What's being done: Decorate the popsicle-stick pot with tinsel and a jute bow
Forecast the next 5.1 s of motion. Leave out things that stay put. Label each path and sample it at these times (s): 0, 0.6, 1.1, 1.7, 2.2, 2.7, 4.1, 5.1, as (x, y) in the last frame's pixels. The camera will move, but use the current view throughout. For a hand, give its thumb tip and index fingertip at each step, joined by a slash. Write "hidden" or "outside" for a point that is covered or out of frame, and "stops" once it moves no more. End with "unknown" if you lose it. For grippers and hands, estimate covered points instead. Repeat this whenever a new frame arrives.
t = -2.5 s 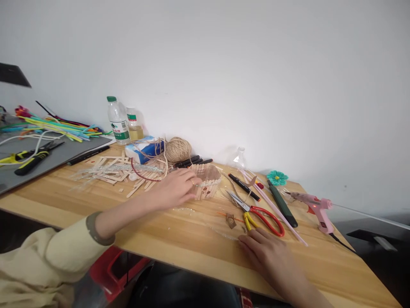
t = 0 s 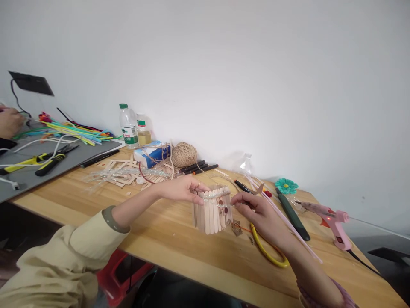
popsicle-stick pot: (212, 210) (212, 211) (214, 213) (220, 216) (219, 224) (218, 229) (216, 181) (235, 214)
iridescent tinsel strip: (216, 198) (215, 198) (216, 198) (216, 200) (215, 205) (213, 209) (215, 174) (232, 185)
left hand: (205, 207)/(215, 198) (205, 207)/(218, 197) (207, 206)/(218, 199) (200, 208)/(209, 207) (191, 215)/(204, 212) (188, 219)/(199, 217) (201, 180)/(210, 178) (213, 204)/(219, 192)
right hand: (237, 202)/(231, 209) (230, 198)/(230, 207) (230, 195)/(229, 202) (236, 198)/(238, 202) (245, 200)/(249, 208) (245, 203)/(249, 211) (241, 172)/(233, 168) (253, 190)/(250, 179)

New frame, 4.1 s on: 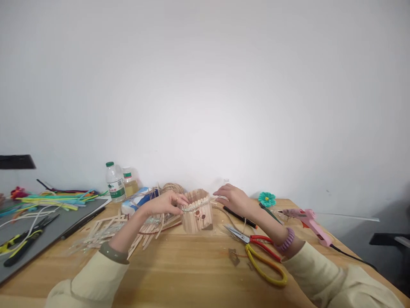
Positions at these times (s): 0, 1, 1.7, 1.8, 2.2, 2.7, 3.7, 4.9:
popsicle-stick pot: (197, 212) (211, 236) (213, 238) (211, 239) (208, 242) (211, 243) (211, 261) (197, 223)
iridescent tinsel strip: (198, 206) (206, 213) (210, 211) (208, 222) (204, 224) (207, 227) (208, 239) (197, 220)
left hand: (186, 215)/(194, 212) (194, 233)/(199, 221) (204, 237)/(205, 228) (206, 242)/(210, 228) (208, 241)/(208, 235) (210, 235)/(211, 237) (193, 258)/(182, 259) (187, 227)/(190, 226)
right hand: (218, 198)/(212, 197) (217, 212)/(216, 204) (227, 204)/(227, 209) (221, 219)/(217, 222) (215, 223)/(211, 229) (216, 226)/(215, 234) (228, 224)/(230, 231) (208, 217)/(204, 212)

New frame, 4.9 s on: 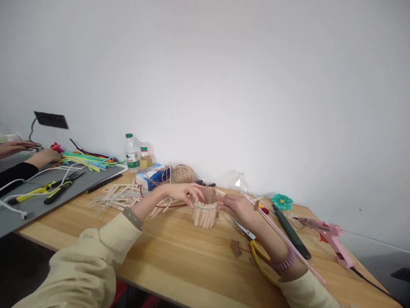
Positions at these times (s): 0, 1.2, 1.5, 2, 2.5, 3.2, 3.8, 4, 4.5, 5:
iridescent tinsel strip: (206, 206) (205, 196) (204, 189) hidden hidden hidden (205, 222) (205, 221) (217, 189) (208, 197)
left hand: (195, 211)/(198, 210) (190, 203)/(195, 200) (192, 196)/(195, 193) (196, 193)/(199, 192) (198, 195)/(198, 194) unknown
right hand: (218, 206)/(214, 200) (221, 198)/(217, 191) (217, 212)/(219, 187) (214, 217)/(212, 209) (218, 218)/(211, 208) (227, 212)/(234, 188) (211, 234)/(214, 229) (215, 230)/(215, 242) (216, 199)/(215, 210) (210, 204)/(211, 213)

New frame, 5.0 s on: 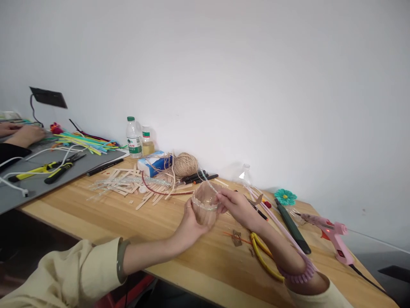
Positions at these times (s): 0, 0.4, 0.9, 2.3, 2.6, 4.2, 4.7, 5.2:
popsicle-stick pot: (206, 204) (201, 195) (205, 199) (211, 192) (211, 192) (212, 194) (213, 199) (215, 194)
iridescent tinsel strip: (213, 188) (243, 170) hidden hidden hidden hidden hidden hidden
left hand: (211, 225)/(198, 198) (202, 203)/(195, 184) (198, 205)/(204, 189) (208, 212)/(202, 176) (205, 213)/(199, 175) (208, 217)/(202, 177) (207, 215)/(205, 178) (206, 218)/(199, 174)
right hand: (215, 195)/(216, 204) (237, 170)/(230, 173) (227, 181)/(226, 178) (222, 203)/(217, 199) (223, 206)/(218, 206) (221, 212)/(216, 200) (236, 201)/(233, 188) (222, 218)/(236, 176)

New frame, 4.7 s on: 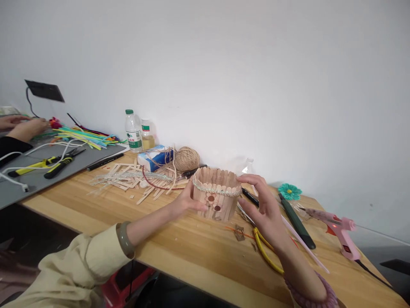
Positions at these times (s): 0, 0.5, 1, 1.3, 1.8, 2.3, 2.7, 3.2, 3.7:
popsicle-stick pot: (216, 194) (218, 189) (227, 189) (227, 184) (220, 193) (228, 193) (229, 193) (224, 200) (220, 207)
right hand: (241, 196)/(237, 182) (225, 214)/(240, 170) (227, 206)/(247, 168) (222, 206)/(255, 175) (249, 193)/(256, 172) unknown

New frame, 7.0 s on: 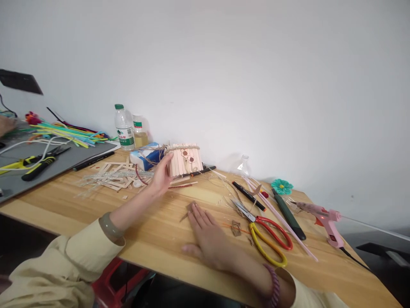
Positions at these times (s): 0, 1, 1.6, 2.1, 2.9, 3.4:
popsicle-stick pot: hidden (196, 161) (207, 190) stops
thin reddish strip: (183, 185) (183, 185) (181, 184) (180, 184) (194, 186) (211, 196)
right hand: (183, 244)/(189, 210) (166, 216)/(172, 195) (227, 203)/(220, 204) (233, 202)/(225, 201) (229, 198)/(224, 184) (223, 202)/(220, 201)

